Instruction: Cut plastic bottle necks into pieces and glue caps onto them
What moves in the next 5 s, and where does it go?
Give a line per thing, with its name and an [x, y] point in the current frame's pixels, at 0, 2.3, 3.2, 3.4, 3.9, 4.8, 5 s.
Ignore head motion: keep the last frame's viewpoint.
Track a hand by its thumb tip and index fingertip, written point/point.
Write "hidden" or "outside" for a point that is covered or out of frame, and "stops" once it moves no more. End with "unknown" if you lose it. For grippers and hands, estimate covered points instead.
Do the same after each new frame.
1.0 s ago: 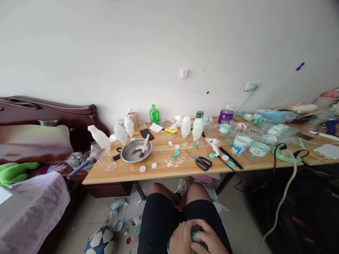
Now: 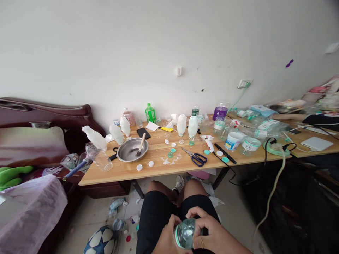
clear plastic bottle with green-white label: [185, 234] hidden [165, 167] [165, 166] [166, 168] stops
yellow utility knife: [166, 129] [166, 129] [190, 182] [189, 182] [174, 173] [174, 170] [173, 169]
left hand: outside/[182, 228] [165, 167]/[163, 162] [166, 171]/[165, 158] [168, 169]/[164, 157] [170, 173]/[166, 162] stops

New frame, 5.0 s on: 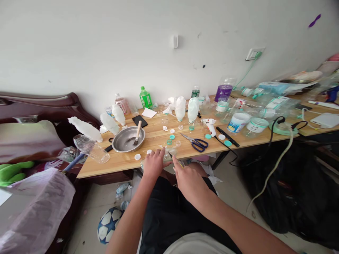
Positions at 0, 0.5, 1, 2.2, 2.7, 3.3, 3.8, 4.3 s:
left hand: [169, 160]/[164, 149] [167, 159]/[163, 149] [167, 159]/[163, 149] [167, 162]/[162, 150] [165, 161]/[163, 150] [165, 162]/[163, 150] [169, 165]/[162, 151] [164, 154]/[160, 151]
right hand: [178, 169]/[174, 157] [178, 170]/[175, 158] [177, 169]/[174, 158] [174, 171]/[173, 159] [175, 173]/[173, 162] [175, 171]/[173, 161] [168, 163]/[170, 160] [168, 164]/[172, 161]

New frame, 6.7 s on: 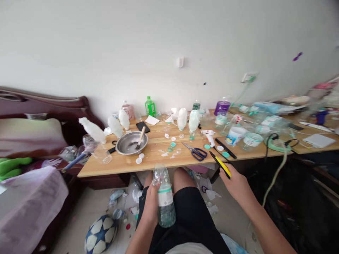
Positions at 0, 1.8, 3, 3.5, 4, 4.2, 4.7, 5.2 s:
clear plastic bottle with green-white label: [165, 198] [168, 203] [162, 189] [159, 173] [160, 182] [159, 182] [160, 179] [166, 179]
yellow utility knife: [221, 165] hidden [221, 138] stops
blue-handled scissors: [196, 152] [196, 152] [196, 152] [195, 153] [194, 179] [196, 181] [184, 190] [187, 188]
left hand: [160, 182]/[164, 180] [165, 196]/[164, 190] [163, 182]/[161, 176] [161, 166]/[159, 161] [157, 172]/[158, 167] [155, 173]/[156, 166] [160, 174]/[152, 165] [171, 183]/[157, 173]
right hand: [221, 171]/[220, 166] [200, 130]/[203, 126] [201, 153]/[199, 151] [196, 155]/[197, 153] [192, 183]/[190, 178] [191, 185]/[191, 178] [188, 198]/[191, 188] [191, 196]/[195, 195]

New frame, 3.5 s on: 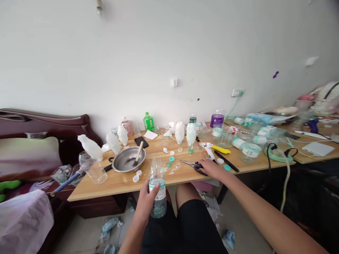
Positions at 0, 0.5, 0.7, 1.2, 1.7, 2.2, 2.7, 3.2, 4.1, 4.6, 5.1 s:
clear plastic bottle with green-white label: [157, 190] [159, 200] [157, 201] [159, 198] [165, 197] [164, 197] [175, 204] [180, 208] [174, 198] [170, 194] [171, 195]
blue-handled scissors: [196, 167] [196, 196] [198, 198] [186, 209] [189, 208] [193, 205] [201, 211] [206, 212] [196, 203] [195, 201] [194, 204]
left hand: [159, 182]/[158, 176] [156, 189]/[156, 183] [153, 189]/[155, 183] [159, 192]/[151, 181] [171, 202]/[156, 190] [171, 203]/[154, 191] [179, 213]/[165, 197] [187, 225]/[176, 200] [174, 201]/[169, 183] [175, 203]/[165, 187] [173, 201]/[164, 186]
right hand: [198, 169]/[198, 166] [194, 201]/[192, 196] [193, 204]/[193, 195] [190, 220]/[193, 206] [194, 218]/[199, 217] [198, 213]/[202, 214] [206, 219]/[208, 217] [212, 221]/[212, 218] [195, 206]/[200, 208] [200, 210]/[200, 208] [198, 209]/[200, 209]

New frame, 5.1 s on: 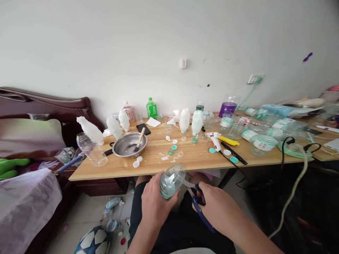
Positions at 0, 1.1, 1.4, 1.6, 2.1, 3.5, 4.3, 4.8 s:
clear plastic bottle with green-white label: [171, 182] [172, 184] [172, 182] [172, 183] [172, 183] hidden [182, 220] [179, 224]
blue-handled scissors: [195, 193] [195, 194] [195, 192] [197, 192] [197, 188] [200, 188] [206, 223] [202, 218]
left hand: [172, 188]/[164, 173] [175, 193]/[166, 176] [176, 192]/[168, 175] [177, 194]/[170, 175] [179, 195]/[174, 176] unknown
right hand: [199, 199]/[201, 198] [195, 198]/[199, 199] [195, 193]/[200, 196] [196, 196]/[201, 197] [196, 194]/[201, 194] [198, 198]/[208, 193] [207, 233]/[210, 217] [204, 230]/[209, 215]

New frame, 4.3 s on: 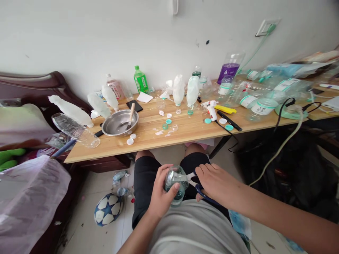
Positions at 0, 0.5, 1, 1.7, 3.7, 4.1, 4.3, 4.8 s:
clear plastic bottle with green-white label: [175, 186] [172, 189] [176, 193] [182, 210] [150, 93] stops
blue-handled scissors: [197, 185] [193, 181] [194, 182] [211, 218] [151, 82] [140, 69] [148, 104] [167, 134]
clear cut-off bottle top: hidden [171, 167] [167, 165] [168, 170] hidden hidden [143, 152] [155, 158]
left hand: [177, 182]/[176, 170] [169, 164]/[175, 167] [163, 159]/[175, 169] [166, 167]/[172, 170] unknown
right hand: [197, 192]/[201, 180] [195, 190]/[200, 178] [194, 191]/[202, 184] [211, 224]/[210, 219] [148, 84]/[150, 82] [145, 74]/[149, 74] [152, 101]/[155, 99] [178, 122]/[178, 127]

